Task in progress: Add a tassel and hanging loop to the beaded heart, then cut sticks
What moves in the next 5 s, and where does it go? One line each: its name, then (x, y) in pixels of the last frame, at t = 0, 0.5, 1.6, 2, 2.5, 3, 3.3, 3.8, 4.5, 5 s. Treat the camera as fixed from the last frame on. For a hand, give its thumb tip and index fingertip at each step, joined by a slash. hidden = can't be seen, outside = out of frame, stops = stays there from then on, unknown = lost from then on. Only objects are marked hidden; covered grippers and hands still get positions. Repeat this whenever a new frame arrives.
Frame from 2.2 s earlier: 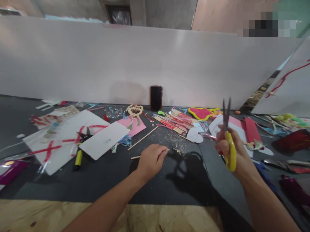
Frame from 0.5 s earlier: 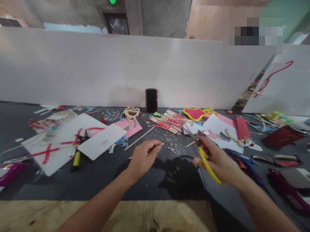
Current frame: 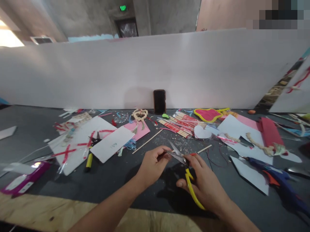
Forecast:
scissors with yellow and red handles: (186, 166) (188, 166) (185, 170) (186, 172) (186, 171) (186, 173) (187, 171) (187, 172) (186, 171) (186, 173)
thin wooden stick: (166, 153) hidden hidden hidden hidden hidden hidden (154, 156) hidden hidden
left hand: (170, 155)/(172, 154) (174, 154)/(176, 157) (175, 158)/(175, 162) (177, 164)/(177, 166) (177, 160)/(177, 162) (180, 166)/(176, 167) (180, 163)/(177, 163) (177, 165)/(176, 166) (177, 161)/(178, 164) (179, 167)/(174, 169)
right hand: (178, 181)/(182, 158) (180, 179)/(182, 156) (178, 178)/(180, 161) (177, 182)/(181, 161) (180, 176)/(182, 162) (179, 181)/(181, 164) (182, 174)/(183, 164) (176, 187)/(181, 160) (180, 174)/(182, 163) (176, 184)/(179, 163)

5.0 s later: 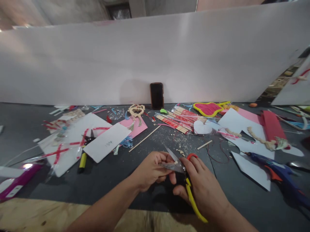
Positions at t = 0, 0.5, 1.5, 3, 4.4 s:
scissors with yellow and red handles: (186, 172) (187, 171) (190, 167) (194, 160) (187, 167)
left hand: (179, 167)/(173, 169) (178, 162)/(178, 166) (173, 159)/(172, 157) (167, 149)/(168, 144) (176, 160)/(179, 163)
right hand: (175, 183)/(179, 161) (181, 173)/(182, 166) (178, 185)/(184, 156) (195, 162)/(195, 146) (181, 175)/(181, 154)

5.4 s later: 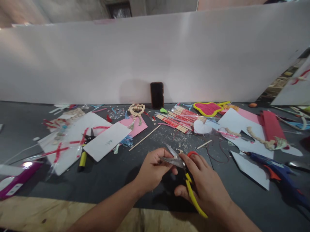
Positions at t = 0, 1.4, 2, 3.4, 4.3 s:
left hand: (176, 162)/(173, 162) (179, 165)/(174, 165) (177, 158)/(176, 160) (174, 156)/(173, 157) (179, 160)/(176, 165)
right hand: (177, 184)/(179, 156) (176, 180)/(180, 157) (179, 172)/(182, 157) (178, 176)/(182, 156) (180, 174)/(181, 160)

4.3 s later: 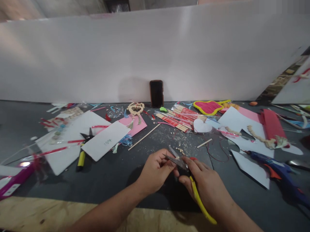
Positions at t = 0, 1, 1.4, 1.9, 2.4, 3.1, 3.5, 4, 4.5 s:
scissors with yellow and red handles: (188, 171) (188, 173) (190, 174) (187, 170) (188, 173) (191, 175) (190, 170) (200, 160) (197, 168)
thin wooden stick: hidden hidden hidden hidden hidden hidden hidden (166, 155) (166, 168)
left hand: (179, 160)/(176, 165) (179, 163)/(178, 167) (179, 163)/(178, 167) (177, 162)/(176, 166) (181, 162)/(177, 166) (180, 161)/(179, 168) (179, 159)/(179, 164) (173, 155)/(174, 157) (180, 168)/(186, 167)
right hand: (180, 174)/(181, 159) (181, 172)/(181, 160) (183, 174)/(182, 166) (174, 185)/(180, 156) (180, 176)/(182, 163) (183, 175)/(184, 173) (182, 176)/(183, 158) (190, 162)/(192, 147) (191, 164)/(185, 155)

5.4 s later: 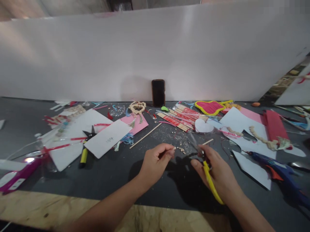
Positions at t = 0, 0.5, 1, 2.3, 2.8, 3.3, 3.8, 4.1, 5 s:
scissors with yellow and red handles: (203, 159) (190, 165) (189, 169) stops
left hand: (173, 150)/(175, 152) (177, 155)/(178, 157) (178, 159)/(180, 163) (180, 161)/(179, 166) (176, 160)/(178, 162) (179, 164)/(179, 167) (177, 161)/(176, 161) (181, 164)/(177, 166) (179, 161)/(179, 165)
right hand: (194, 160)/(196, 147) (180, 174)/(183, 156) (180, 172)/(183, 156) (182, 174)/(183, 162) (177, 183)/(183, 155) (181, 173)/(182, 161) (175, 185)/(182, 155) (176, 181)/(182, 156) (180, 177)/(182, 157)

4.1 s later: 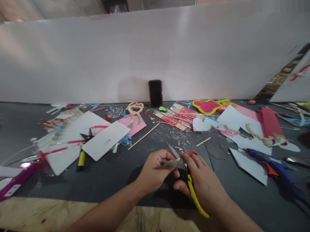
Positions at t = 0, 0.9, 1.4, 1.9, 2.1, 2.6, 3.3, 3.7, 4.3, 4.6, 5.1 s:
scissors with yellow and red handles: (187, 170) (188, 169) (189, 172) (190, 173) (190, 170) (187, 172) (192, 174) (201, 155) (208, 144) (201, 149) (199, 150)
left hand: (179, 163)/(175, 165) (177, 160)/(177, 164) (178, 161)/(178, 167) (178, 161)/(178, 168) (178, 159)/(178, 166) (177, 162)/(178, 169) (179, 160)/(179, 169) (176, 159)/(176, 162) (160, 132)/(160, 133) (153, 111)/(154, 112) (155, 108)/(155, 109)
right hand: (174, 180)/(180, 155) (178, 176)/(180, 156) (180, 172)/(181, 161) (183, 173)/(182, 173) (182, 173)/(182, 165) (176, 176)/(180, 158) (183, 174)/(183, 175) (193, 155)/(195, 145) (200, 150)/(204, 137) (197, 152)/(199, 141) (196, 153)/(197, 142)

